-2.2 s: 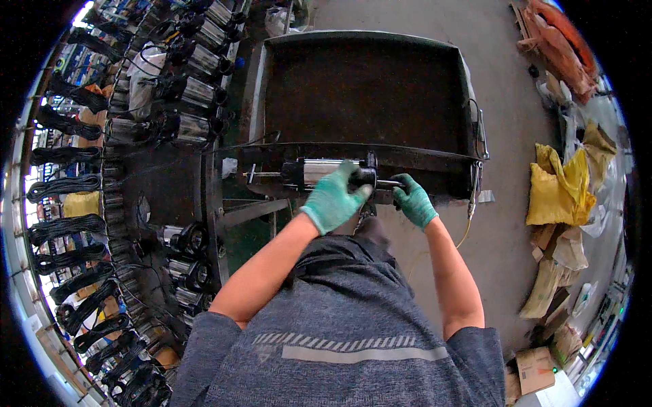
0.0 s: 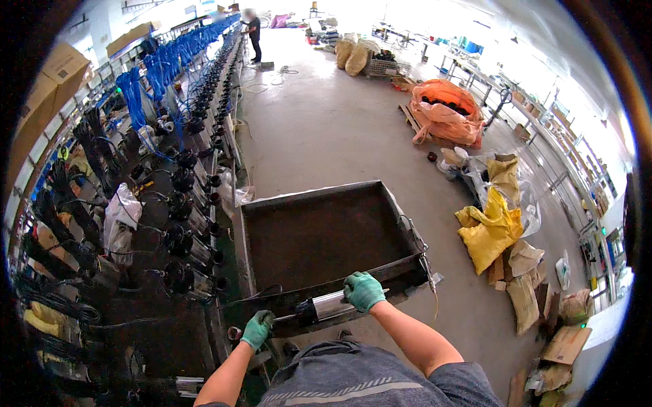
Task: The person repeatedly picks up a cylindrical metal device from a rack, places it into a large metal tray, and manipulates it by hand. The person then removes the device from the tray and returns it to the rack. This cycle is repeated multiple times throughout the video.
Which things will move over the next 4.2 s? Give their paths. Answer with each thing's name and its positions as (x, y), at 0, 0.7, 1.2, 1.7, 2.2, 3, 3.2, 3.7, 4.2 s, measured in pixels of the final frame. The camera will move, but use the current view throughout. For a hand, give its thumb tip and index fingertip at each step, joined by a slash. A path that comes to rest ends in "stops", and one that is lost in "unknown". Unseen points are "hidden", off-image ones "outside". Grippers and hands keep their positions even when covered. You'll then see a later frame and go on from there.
left hand: (273, 316)/(272, 315) (270, 316)/(272, 314) (246, 312)/(244, 307) (214, 298)/(222, 295) (284, 339)/(280, 318) (303, 320)/(301, 306) stops
right hand: (348, 287)/(350, 285) (350, 286)/(352, 284) (352, 285)/(353, 282) (352, 285)/(353, 281) (374, 268)/(377, 265) (371, 298)/(376, 296) (369, 288)/(376, 299) (377, 299)/(377, 298) (374, 290)/(367, 290)

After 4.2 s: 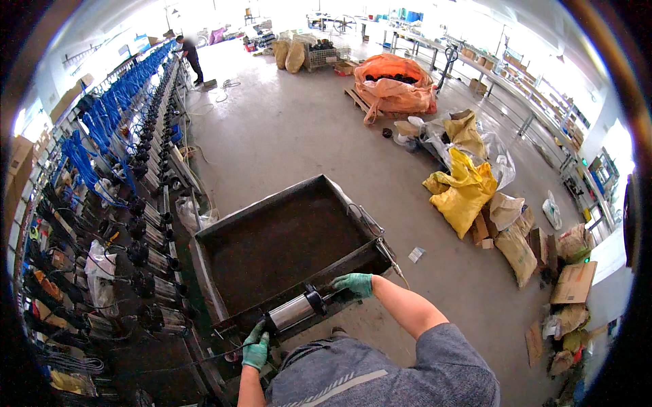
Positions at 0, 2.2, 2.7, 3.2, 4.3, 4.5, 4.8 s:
steel cylindrical pump with black ends and cable: (293, 312) (339, 281) (332, 283) (329, 285) (328, 285) (325, 288) (316, 291)
left hand: (266, 336)/(262, 324) (171, 320)/(198, 318) (194, 330)/(222, 326) (206, 340)/(231, 338) (158, 342)/(177, 355) (164, 341)/(183, 351) (147, 359)/(167, 365)
right hand: (333, 289)/(327, 290) (395, 368)/(396, 363) (387, 349)/(385, 349) (369, 278)/(370, 270) (350, 278)/(348, 272) (349, 281)/(347, 271) (353, 274)/(345, 268)

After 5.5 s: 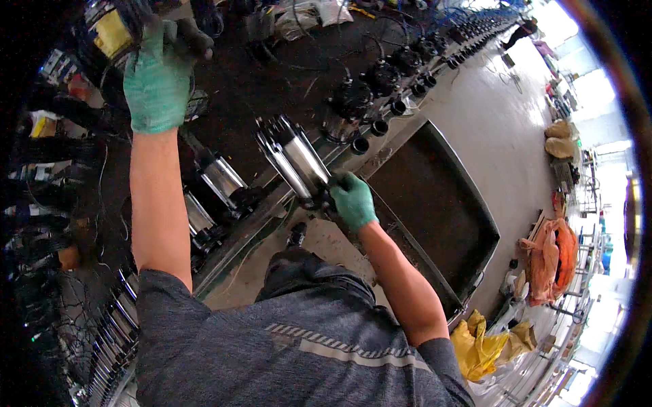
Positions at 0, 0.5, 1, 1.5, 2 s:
steel cylindrical pump with black ends and cable: (296, 163) (259, 151) (252, 147) stops
steel cylindrical pump with black ends and cable: (347, 110) (347, 110) (347, 110) (358, 136) (383, 245)
left hand: (144, 38)/(170, 34) (184, 105)/(182, 98) (328, 89)/(329, 85) (370, 104)/(362, 131) (364, 183)/(364, 203)
right hand: (332, 188)/(330, 186) (279, 167)/(281, 157) (390, 247)/(384, 245) (396, 270)/(389, 269) (410, 276)/(414, 263)

